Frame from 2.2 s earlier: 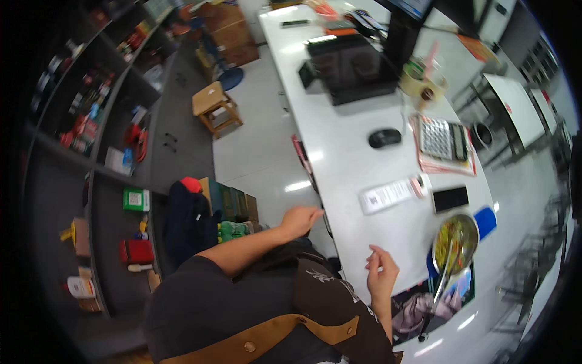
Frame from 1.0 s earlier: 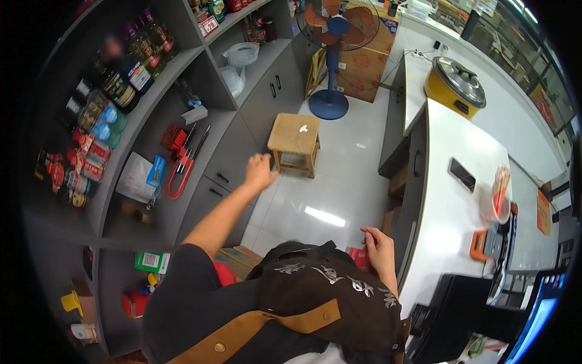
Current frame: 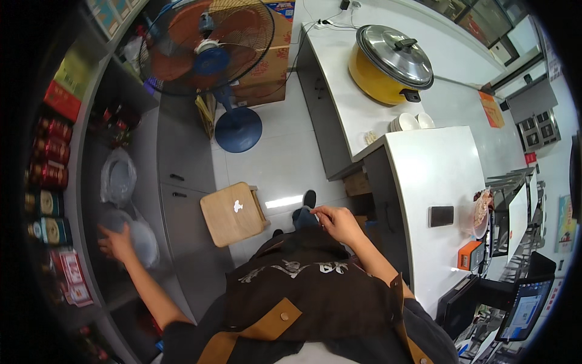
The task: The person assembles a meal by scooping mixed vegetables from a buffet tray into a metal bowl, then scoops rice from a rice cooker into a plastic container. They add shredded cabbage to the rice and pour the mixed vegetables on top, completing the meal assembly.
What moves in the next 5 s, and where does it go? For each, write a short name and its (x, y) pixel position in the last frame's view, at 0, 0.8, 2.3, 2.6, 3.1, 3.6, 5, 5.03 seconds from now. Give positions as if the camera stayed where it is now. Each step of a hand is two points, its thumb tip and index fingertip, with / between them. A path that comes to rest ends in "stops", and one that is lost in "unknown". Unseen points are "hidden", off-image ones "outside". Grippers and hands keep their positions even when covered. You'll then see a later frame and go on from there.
clear round plastic container: (115, 225) (343, 74) (341, 14) (337, 13) (344, 16) (357, 20) (362, 23) (362, 23)
steel rice cooker lid with black handle: (397, 55) (397, 55) (389, 4) (375, 9) (370, 12) (374, 9) stops
white slotted rice paddle: hidden hidden (394, 45) (394, 45) (394, 45) (400, 51) (407, 52) (409, 51)
left hand: (128, 221)/(102, 221) (330, 66)/(324, 69) (330, 9)/(331, 15) (327, 7)/(327, 14) (334, 9)/(334, 16) (348, 12)/(348, 20) (353, 15)/(353, 23) (353, 15)/(353, 23)
right hand: (319, 214)/(315, 211) (373, 73)/(367, 75) (399, 16)/(402, 14) (386, 22)/(388, 19) (384, 31)/(389, 32) (401, 66)/(406, 69) (409, 82)/(410, 83) (414, 81)/(415, 82)

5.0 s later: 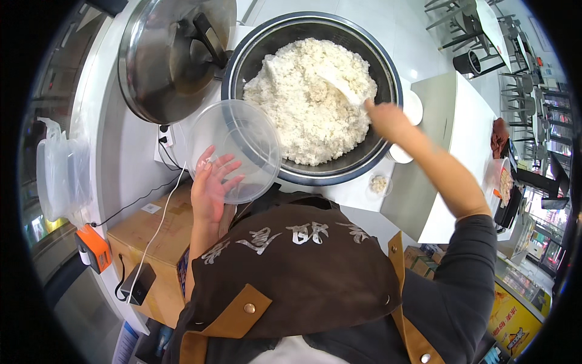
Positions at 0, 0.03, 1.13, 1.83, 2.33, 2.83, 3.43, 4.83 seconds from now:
clear round plastic container: (234, 152) (234, 152) (229, 147) (229, 142) (235, 139) (258, 101) (289, 90) (230, 122)
white slotted rice paddle: (342, 86) (345, 84) (372, 93) (353, 137) (335, 116) (347, 117) (343, 104) (341, 99)
left hand: (206, 164)/(214, 146) (206, 163)/(214, 145) (202, 160)/(213, 142) (201, 152)/(209, 137) (205, 148)/(211, 135) (233, 98)/(223, 103) (263, 84)/(262, 85) (196, 128)/(204, 124)
right hand: (374, 114)/(374, 110) (380, 105)/(379, 102) (386, 127)/(385, 117) (367, 148)/(360, 164) (337, 116)/(330, 129) (348, 128)/(343, 140) (359, 141)/(365, 142) (356, 135)/(362, 133)

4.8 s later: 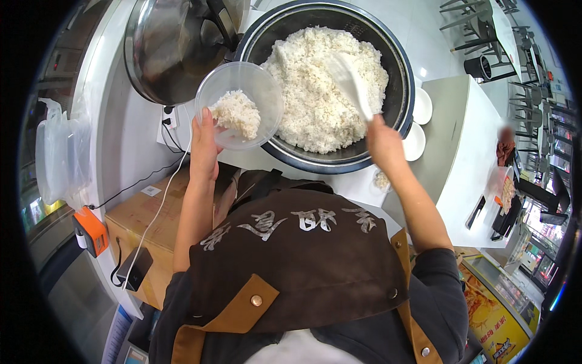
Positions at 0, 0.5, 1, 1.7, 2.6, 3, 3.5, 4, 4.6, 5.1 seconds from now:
clear round plastic container: (239, 106) (236, 111) (241, 115) (248, 101) (311, 87) (311, 83) (285, 91) (245, 105) (229, 113) (207, 129)
white slotted rice paddle: (356, 89) (353, 105) (362, 106) (344, 100) (344, 93) (321, 107) (311, 106) (336, 55) (325, 75) (294, 89)
left hand: (203, 109)/(212, 107) (198, 117)/(211, 114) (202, 119)/(215, 117) (217, 101)/(220, 103) (277, 73)/(280, 75) (269, 74)/(284, 71) (250, 84)/(261, 81) (197, 111)/(218, 101) (183, 121)/(203, 113) (166, 146)/(184, 132)
right hand: (367, 127)/(373, 126) (367, 128)/(365, 140) (373, 118)/(375, 134) (350, 107)/(347, 120) (367, 128)/(373, 129) (364, 156)/(362, 150) (346, 139)/(353, 137) (348, 72)/(355, 84) (345, 94)/(353, 99) (304, 109)/(311, 116)

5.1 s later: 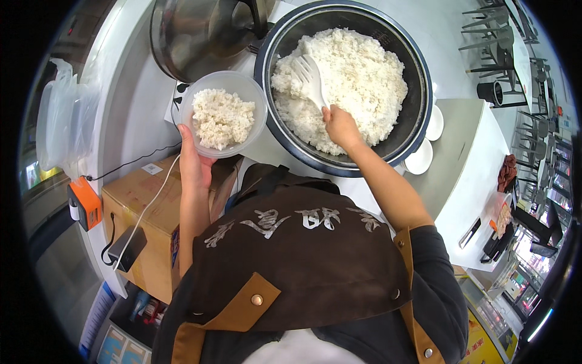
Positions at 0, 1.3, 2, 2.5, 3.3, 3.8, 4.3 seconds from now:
clear round plastic container: (224, 114) hidden (269, 93) (315, 89) (314, 94) (262, 92) (271, 93)
white slotted rice paddle: (315, 86) (315, 122) (362, 94) (338, 106) (338, 128) (385, 147) (363, 122)
right hand: (322, 108)/(327, 116) (331, 143)/(338, 151) (370, 132)/(370, 142) (375, 150)/(375, 146) (383, 152)/(390, 147) (396, 165)/(395, 179) (363, 138)/(357, 148)

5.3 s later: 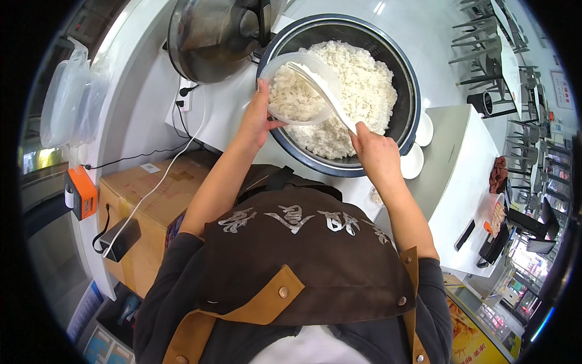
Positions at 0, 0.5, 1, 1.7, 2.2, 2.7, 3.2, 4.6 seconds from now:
clear round plastic container: (298, 88) (303, 89) (268, 81) (182, 116) (156, 168) (177, 152) (205, 131) (443, 286)
steel rice cooker lid with black handle: (225, 29) (225, 29) (225, 29) (225, 29) (209, 2) (340, 76) (349, 90) (478, 263)
white slotted rice paddle: (327, 95) (328, 104) (375, 81) (335, 79) (335, 79) hidden hidden hidden
left hand: (260, 79)/(277, 82) (267, 75)/(281, 78) (223, 76)/(247, 76) (141, 148)/(171, 124) (119, 194)/(138, 168) (125, 174)/(155, 141) (142, 143)/(179, 117) (455, 278)/(448, 275)
right hand: (353, 135)/(362, 136) (369, 138)/(374, 134) (397, 112)/(407, 115) (294, 40)/(307, 22) (230, 9)/outside (346, 50)/(361, 45) (350, 74)/(361, 66) (408, 303)/(410, 298)

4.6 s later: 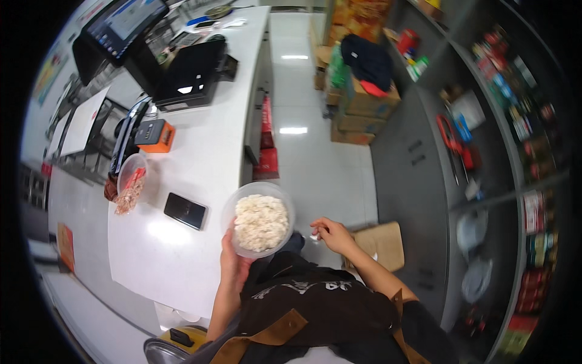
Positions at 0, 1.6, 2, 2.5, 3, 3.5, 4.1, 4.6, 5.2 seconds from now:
clear round plastic container: (258, 219) (250, 21) (246, 21) (255, 8) outside outside outside outside outside
metal tongs with black grips: (221, 8) (223, 22) (219, 29) outside outside outside outside outside outside
left hand: (229, 229)/(240, 217) (239, 24)/(239, 29) (238, 23)/(236, 29) (248, 7)/(247, 11) outside outside outside outside outside
right hand: (318, 226)/(311, 223) (243, 4)/(238, 2) (234, 14)/(229, 12) outside outside outside outside outside outside

